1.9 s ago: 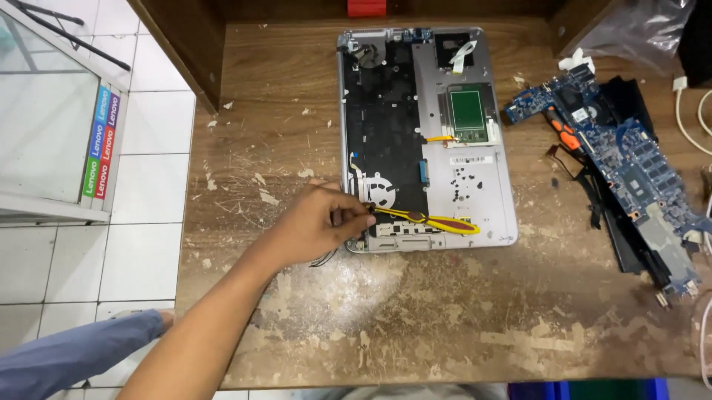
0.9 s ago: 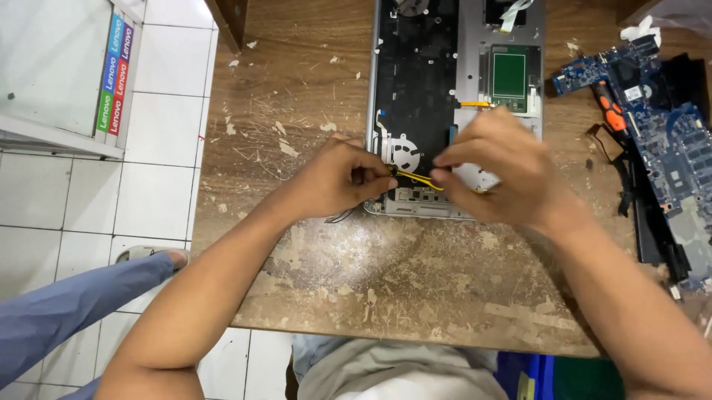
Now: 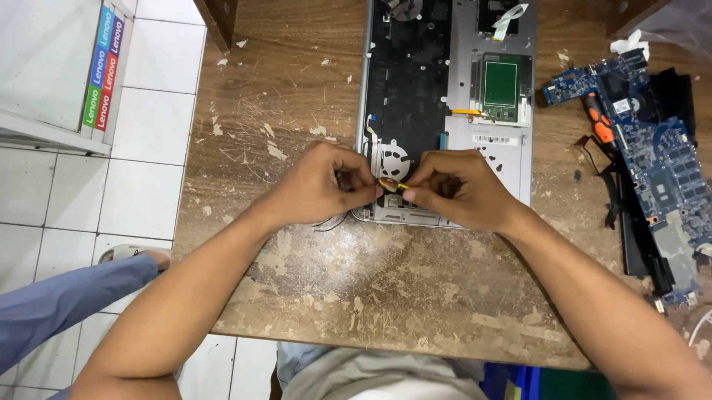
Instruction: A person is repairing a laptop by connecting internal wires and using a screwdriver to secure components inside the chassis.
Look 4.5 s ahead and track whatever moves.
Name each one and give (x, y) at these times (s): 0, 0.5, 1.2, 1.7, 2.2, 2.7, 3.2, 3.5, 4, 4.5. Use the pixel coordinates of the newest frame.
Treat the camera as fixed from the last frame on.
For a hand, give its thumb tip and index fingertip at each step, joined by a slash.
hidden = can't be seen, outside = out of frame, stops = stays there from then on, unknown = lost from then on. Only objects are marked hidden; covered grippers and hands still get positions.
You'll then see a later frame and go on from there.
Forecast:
yellow toothbrush: (432, 200) (437, 201) (438, 197) (436, 205) (434, 200) (434, 198) (452, 190) (526, 141) (569, 135) (590, 144)
left hand: (378, 197)/(374, 198) (384, 199)/(382, 197) (380, 197)/(380, 194) (382, 194)/(383, 192) (380, 194)/(381, 191) (380, 194)/(381, 190) (379, 194)/(380, 191) (378, 192)/(384, 189) (380, 193)/(383, 186) (381, 195)/(385, 181)
right hand: (406, 191)/(405, 189) (406, 191)/(406, 196) (410, 188)/(408, 191) (409, 191)/(404, 197) (407, 187)/(403, 192) (408, 186)/(403, 191) (430, 171)/(427, 177) (513, 113)/(501, 124) (581, 104)/(561, 105) (607, 112)/(598, 106)

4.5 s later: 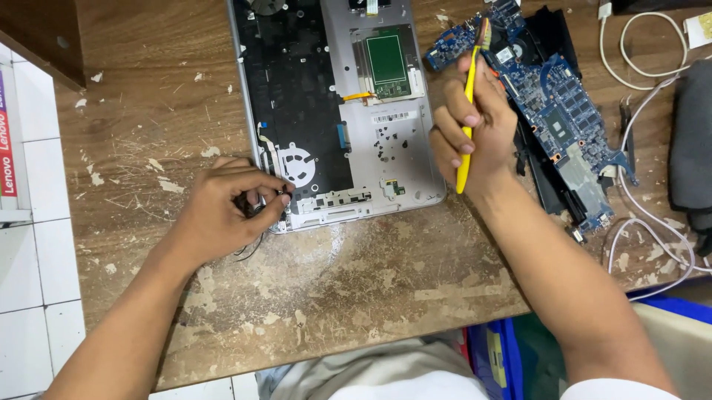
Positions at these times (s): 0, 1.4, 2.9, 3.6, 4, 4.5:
yellow toothbrush: (468, 104) (410, 143) (343, 214) (337, 217) (344, 219) (345, 210)
left hand: (289, 204)/(290, 189) (286, 204)/(287, 193) (292, 209)/(292, 214) (280, 220)/(278, 222) (286, 216)/(279, 223) (290, 217)/(281, 224)
right hand: (476, 69)/(462, 67) (410, 114)/(392, 127) (321, 207)/(322, 205) (318, 206)/(311, 206) (326, 200)/(316, 202) (328, 198)/(319, 203)

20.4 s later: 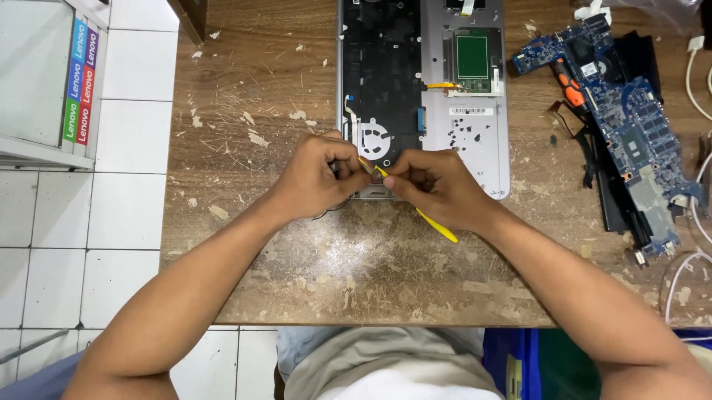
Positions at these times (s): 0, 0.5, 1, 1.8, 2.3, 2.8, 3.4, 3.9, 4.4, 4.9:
right hand: (390, 180)/(389, 183) (387, 190)/(387, 194) (383, 197)/(384, 198) (392, 180)/(391, 179) (387, 190)/(386, 195) (387, 190)/(387, 194) (387, 192)/(386, 198) (389, 185)/(391, 188) (385, 195)/(385, 201) (385, 197)/(385, 201)

